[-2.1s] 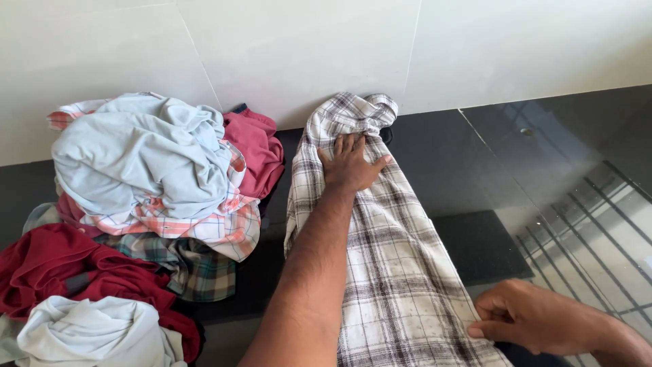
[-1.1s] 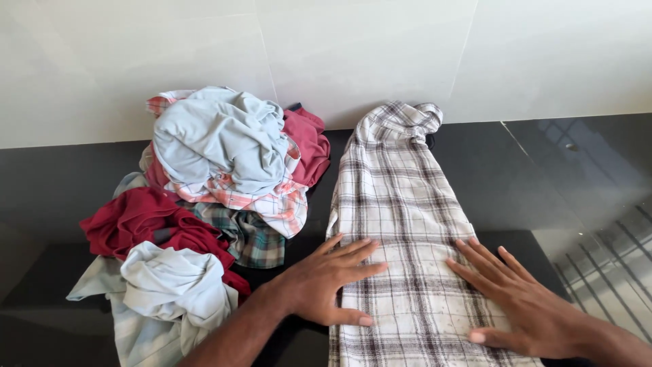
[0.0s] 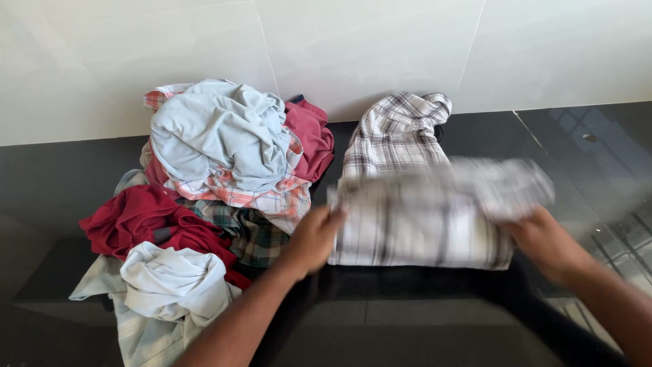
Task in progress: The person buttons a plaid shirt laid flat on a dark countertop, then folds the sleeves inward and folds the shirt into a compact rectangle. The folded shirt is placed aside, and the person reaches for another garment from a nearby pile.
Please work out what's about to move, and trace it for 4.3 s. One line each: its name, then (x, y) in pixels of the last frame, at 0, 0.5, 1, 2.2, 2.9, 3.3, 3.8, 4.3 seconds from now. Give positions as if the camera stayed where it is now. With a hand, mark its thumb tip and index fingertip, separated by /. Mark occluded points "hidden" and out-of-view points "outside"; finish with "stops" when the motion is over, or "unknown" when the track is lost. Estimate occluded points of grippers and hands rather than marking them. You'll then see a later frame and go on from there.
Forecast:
white and brown plaid shirt: (418, 199) (406, 191) (408, 189) (408, 189) (401, 176) (410, 212) (428, 201) (431, 176)
left hand: (337, 234)/(347, 230) (348, 212)/(348, 221) (326, 185)/(308, 161) (387, 279)/(393, 222) (392, 211)/(386, 215) (377, 220)/(387, 229) (366, 207)/(376, 197) (371, 142)/(364, 163)
right hand: (498, 219)/(484, 223) (470, 209)/(473, 208) (479, 198)/(479, 180) (469, 240)/(445, 195) (446, 255)/(425, 208) (480, 220)/(512, 236) (496, 172)/(476, 190) (490, 150)/(482, 145)

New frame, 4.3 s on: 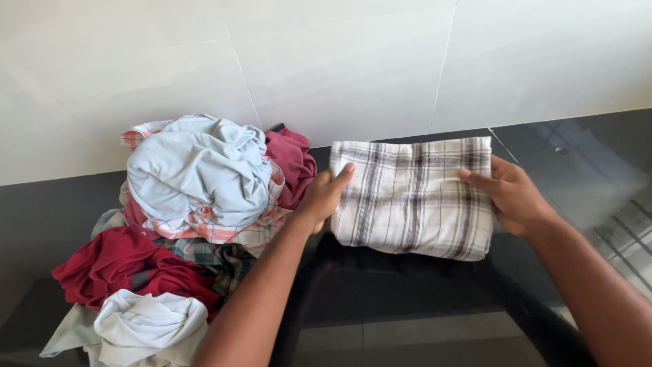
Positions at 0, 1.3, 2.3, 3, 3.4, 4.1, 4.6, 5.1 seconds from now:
white and brown plaid shirt: (412, 198) (410, 197) (418, 205) (414, 196) (408, 200) (409, 201) (417, 216) (437, 273)
left hand: (351, 167)/(347, 186) (353, 234)/(344, 224) (354, 251)/(347, 237) (364, 229)/(383, 208) (371, 215)/(377, 191) (405, 190)/(377, 161) (412, 199)/(383, 168) (419, 255)/(413, 204)
right hand: (465, 171)/(458, 166) (467, 245)/(479, 249) (485, 259)/(506, 263) (469, 251)/(457, 223) (451, 217)/(447, 201) (408, 198)/(415, 168) (414, 209)/(425, 177) (436, 239)/(463, 219)

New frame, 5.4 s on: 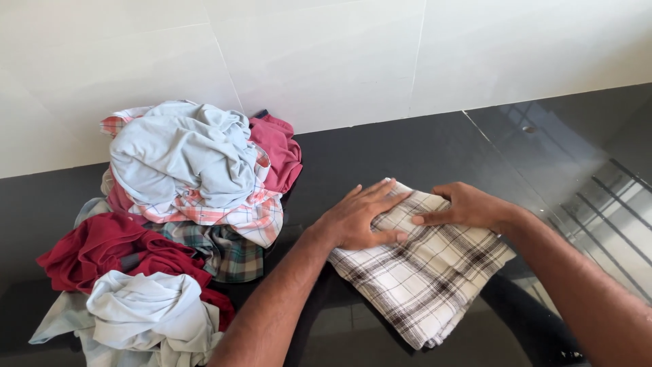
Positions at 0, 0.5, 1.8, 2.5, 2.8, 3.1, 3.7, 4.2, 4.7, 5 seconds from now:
white and brown plaid shirt: (421, 262) (454, 239) (634, 173) (556, 143) stops
light blue garment: (184, 155) (184, 155) (184, 155) (184, 155) (184, 155) (184, 155) (187, 136) (192, 124) (376, 184) (380, 189)
left hand: (403, 244)/(406, 195) (388, 161)/(385, 148) (379, 175)/(377, 164) (313, 167)/(293, 142) (303, 172)/(284, 146) (278, 154)/(261, 125) (239, 145)/(214, 124) (186, 117)/(174, 98) (408, 199)/(408, 177) (340, 173)/(337, 155)
right hand: (413, 222)/(426, 215) (463, 212)/(456, 214) outside (545, 202)/(583, 173) (440, 201)/(443, 170) (410, 189)/(412, 170) (412, 190)/(413, 170) (413, 191)/(414, 171) (419, 192)/(415, 160) (427, 171)/(420, 168)

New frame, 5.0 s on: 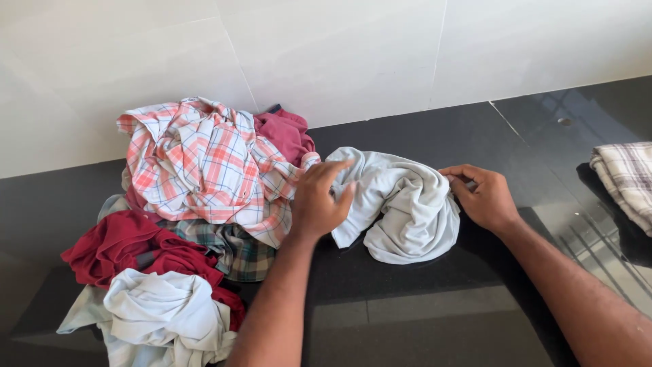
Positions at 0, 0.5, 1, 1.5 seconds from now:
light blue garment: (395, 204) (385, 202) (394, 184) (405, 188)
left hand: (352, 183)/(349, 163) (348, 193)/(348, 182) (342, 210)/(353, 188) (380, 200)/(368, 194)
right hand: (448, 180)/(441, 176) (414, 214)/(415, 175) (449, 195)/(439, 184) (387, 234)/(393, 208)

